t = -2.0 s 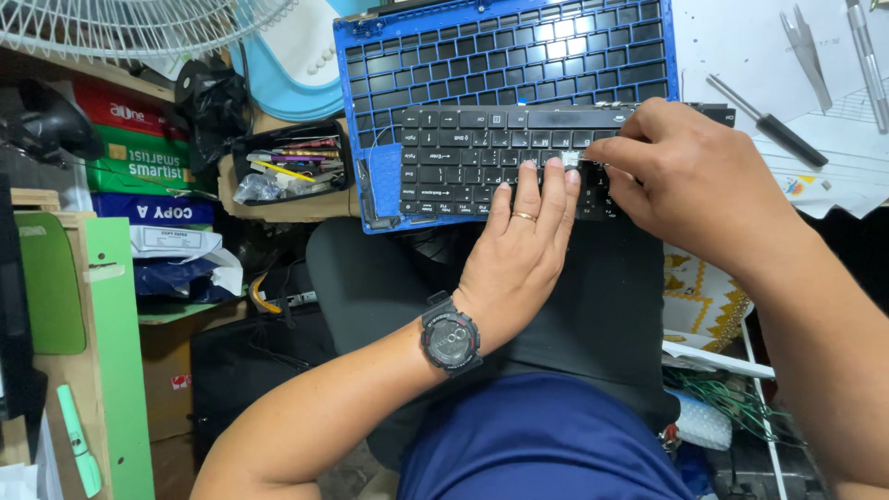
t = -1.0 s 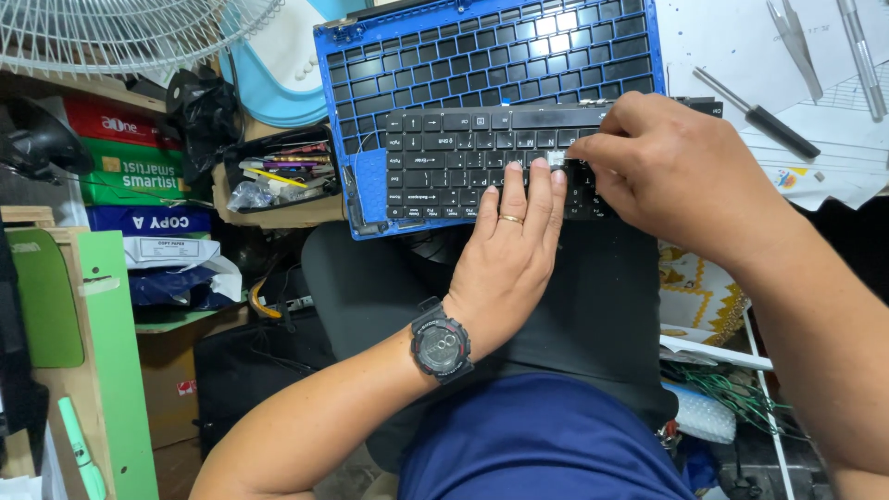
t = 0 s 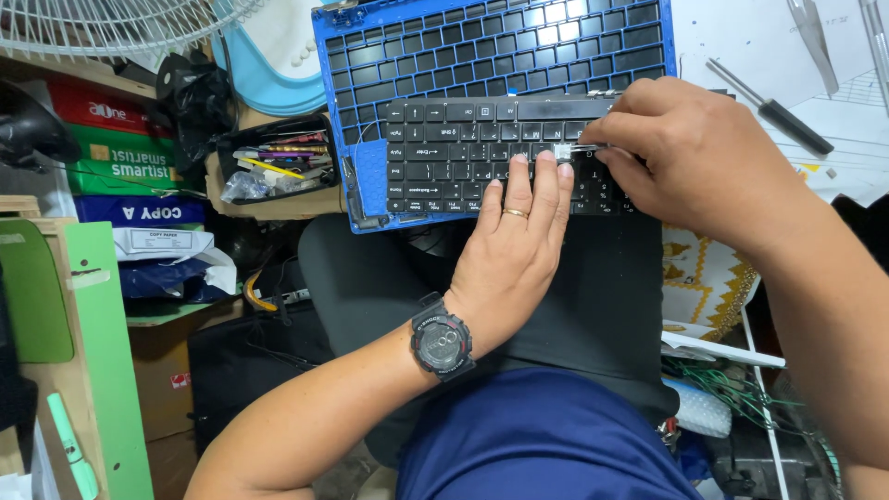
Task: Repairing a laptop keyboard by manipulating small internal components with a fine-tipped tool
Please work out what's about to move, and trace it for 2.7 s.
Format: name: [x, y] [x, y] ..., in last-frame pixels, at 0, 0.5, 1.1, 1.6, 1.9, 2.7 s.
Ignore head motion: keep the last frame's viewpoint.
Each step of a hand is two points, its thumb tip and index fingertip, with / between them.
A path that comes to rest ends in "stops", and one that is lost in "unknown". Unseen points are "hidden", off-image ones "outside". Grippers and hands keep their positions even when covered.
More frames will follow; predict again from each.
right hand: [606, 150]/[589, 140] [612, 148]/[594, 146] [611, 154]/[586, 149] [621, 131]/[589, 136] [619, 129]/[591, 138] [628, 132]/[594, 140]

